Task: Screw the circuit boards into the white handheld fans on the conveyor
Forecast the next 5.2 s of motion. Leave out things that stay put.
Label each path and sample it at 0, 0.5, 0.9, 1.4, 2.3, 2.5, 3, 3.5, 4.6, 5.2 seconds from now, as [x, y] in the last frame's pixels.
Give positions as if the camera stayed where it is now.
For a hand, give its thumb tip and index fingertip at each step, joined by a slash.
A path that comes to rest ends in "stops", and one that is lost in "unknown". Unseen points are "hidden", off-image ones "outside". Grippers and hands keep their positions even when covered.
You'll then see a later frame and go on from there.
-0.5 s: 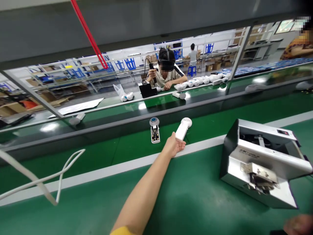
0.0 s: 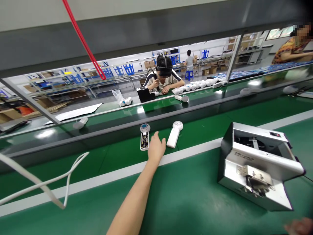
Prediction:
white handheld fan: [145, 137] [135, 136] [175, 153] [257, 217] [248, 213] [246, 212] [244, 211] [251, 212] [243, 210] [252, 211]
left hand: [164, 139]/[158, 133] [135, 139]/[132, 142] [157, 154]/[155, 147] [225, 217]/[235, 200] [229, 220]/[233, 200] [229, 219]/[233, 200] [230, 222]/[232, 200] [229, 221]/[231, 201] [224, 219]/[228, 194] [222, 211]/[224, 195]

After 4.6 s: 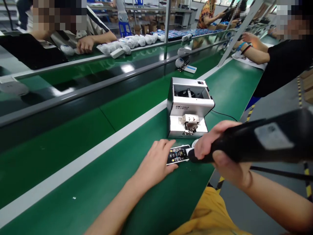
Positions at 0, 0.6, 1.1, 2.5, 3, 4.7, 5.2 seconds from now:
black electric screwdriver: hidden [257, 108] [216, 114] [229, 142] [237, 145] hidden hidden
white handheld fan: [183, 153] [189, 149] [178, 153] [169, 158] [170, 159] hidden hidden
white handheld fan: [186, 67] [186, 67] [186, 67] [186, 67] [186, 67] hidden [127, 99]

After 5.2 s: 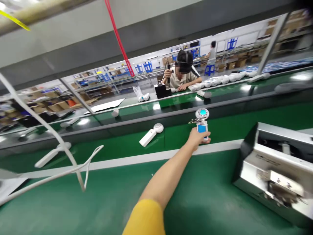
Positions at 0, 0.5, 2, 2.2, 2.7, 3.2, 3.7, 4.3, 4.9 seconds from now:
white handheld fan: [202, 125] [221, 170] [238, 189] [238, 189] [265, 205] [281, 223] [275, 215] [269, 210] [261, 209]
left hand: [211, 131]/[207, 129] [220, 183]/[218, 181] [220, 181]/[231, 182] [220, 181]/[229, 180] outside/[238, 194] outside/[247, 203] outside/[238, 198] [241, 227]/[232, 198] [246, 228]/[235, 197]

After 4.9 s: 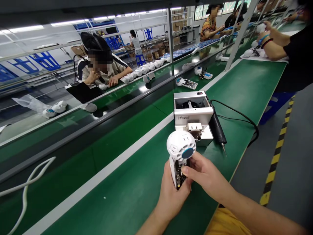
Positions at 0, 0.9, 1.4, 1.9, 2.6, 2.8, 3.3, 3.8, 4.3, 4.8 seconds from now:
white handheld fan: [180, 162] [183, 162] [184, 162] [186, 160] [183, 162] [181, 161] [172, 173] [175, 176] [175, 174] [173, 174]
left hand: [189, 176]/[179, 159] [180, 163]/[183, 157] [183, 166]/[183, 156] [192, 177]/[184, 158] [189, 178]/[178, 158] [185, 176]/[176, 157] [173, 167]/[172, 159] [177, 172]/[173, 164] stops
right hand: [182, 167]/[177, 154] [182, 158]/[181, 154] [183, 156]/[182, 153] [186, 152]/[183, 147] [185, 152]/[180, 150] [184, 153]/[179, 150] [180, 165]/[177, 169] [182, 167]/[183, 172] [182, 167]/[179, 171] [180, 165]/[176, 168]

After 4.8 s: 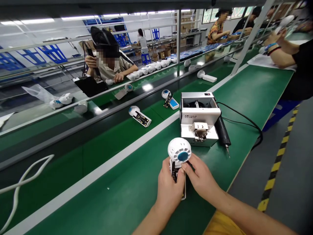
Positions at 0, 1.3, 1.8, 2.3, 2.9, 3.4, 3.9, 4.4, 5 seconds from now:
white handheld fan: [178, 168] [177, 166] [149, 173] [141, 172] [122, 192] [125, 188] stops
white handheld fan: [170, 99] [170, 99] [170, 99] [170, 99] [128, 126] [124, 131] [164, 142] [177, 144] [172, 146]
left hand: [179, 168]/[175, 161] [176, 162]/[174, 156] [148, 160]/[155, 159] [142, 166]/[147, 154] [129, 176]/[138, 176] [114, 149]/[122, 143] [178, 161]/[167, 141] [175, 162]/[179, 142] [161, 151]/[176, 144]
right hand: [183, 162]/[179, 165] [184, 162]/[179, 157] [164, 141]/[161, 138] [144, 163]/[150, 141] [132, 134]/[139, 124] [133, 141]/[133, 132] [173, 142]/[173, 143] [183, 138]/[183, 140] [182, 146]/[180, 150]

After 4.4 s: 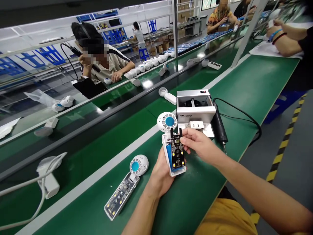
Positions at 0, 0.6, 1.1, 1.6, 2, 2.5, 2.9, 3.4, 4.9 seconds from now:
white handheld fan: [172, 145] [171, 146] [174, 149] [181, 155] [180, 156] [180, 156] [182, 159] [181, 156] [177, 158]
left hand: [170, 163]/[176, 141] [157, 152]/[174, 143] [185, 169]/[176, 150] [194, 184]/[185, 154] [193, 182]/[182, 152] [190, 174]/[181, 155] [190, 175]/[181, 154] [177, 158]/[177, 150] [180, 164]/[174, 158]
right hand: [179, 139]/[179, 140] [178, 146]/[177, 149] [181, 156]/[182, 159] [188, 171]/[175, 156] [186, 169]/[177, 164] [184, 162]/[183, 145] [182, 160]/[178, 149] [179, 151]/[179, 142] [179, 154]/[175, 148]

